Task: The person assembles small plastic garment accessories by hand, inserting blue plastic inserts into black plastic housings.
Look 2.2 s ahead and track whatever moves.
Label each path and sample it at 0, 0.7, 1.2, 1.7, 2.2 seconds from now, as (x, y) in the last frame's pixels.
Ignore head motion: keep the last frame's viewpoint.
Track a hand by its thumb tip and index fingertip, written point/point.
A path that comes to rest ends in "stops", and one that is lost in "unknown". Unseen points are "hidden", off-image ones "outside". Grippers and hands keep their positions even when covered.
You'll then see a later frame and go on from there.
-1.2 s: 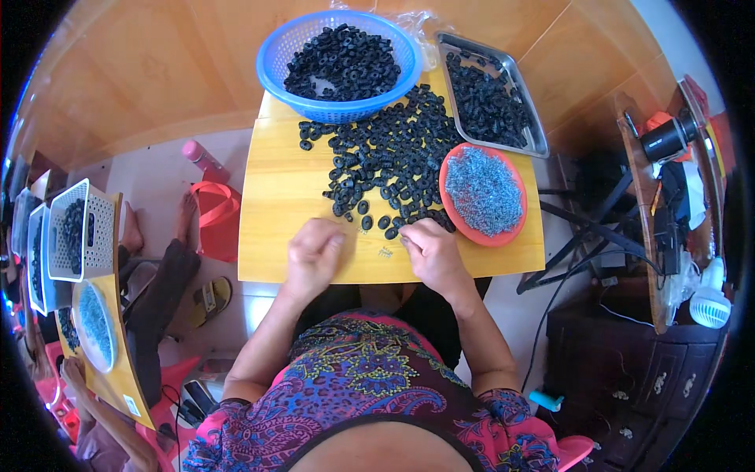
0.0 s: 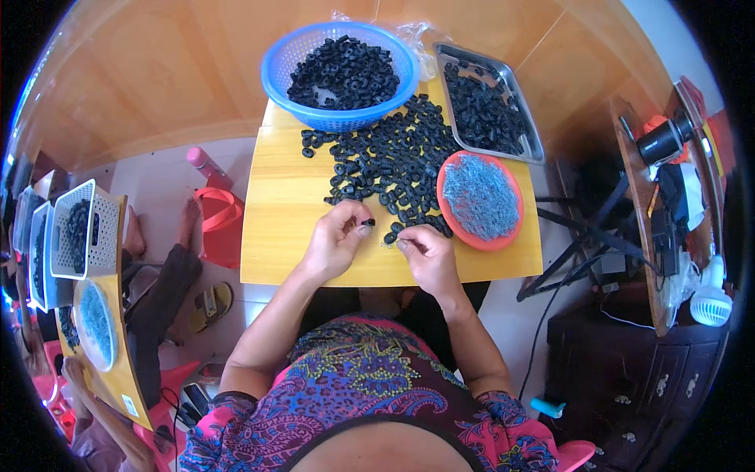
black oval plastic housing: (368, 222) (359, 255) (329, 229) (327, 229) (345, 235)
small bluish spring insert: (399, 241) (363, 260) (327, 232) (324, 232) hidden
small black plastic plunger: hidden hidden hidden (339, 191) (362, 229)
left hand: (368, 230)/(370, 222) (360, 261)/(361, 249) (332, 237)/(329, 225) (331, 235)/(329, 226) (343, 240)/(346, 226)
right hand: (403, 243)/(401, 237) (371, 267)/(365, 253) (342, 191)/(339, 192) (346, 193)/(346, 191) (368, 230)/(363, 224)

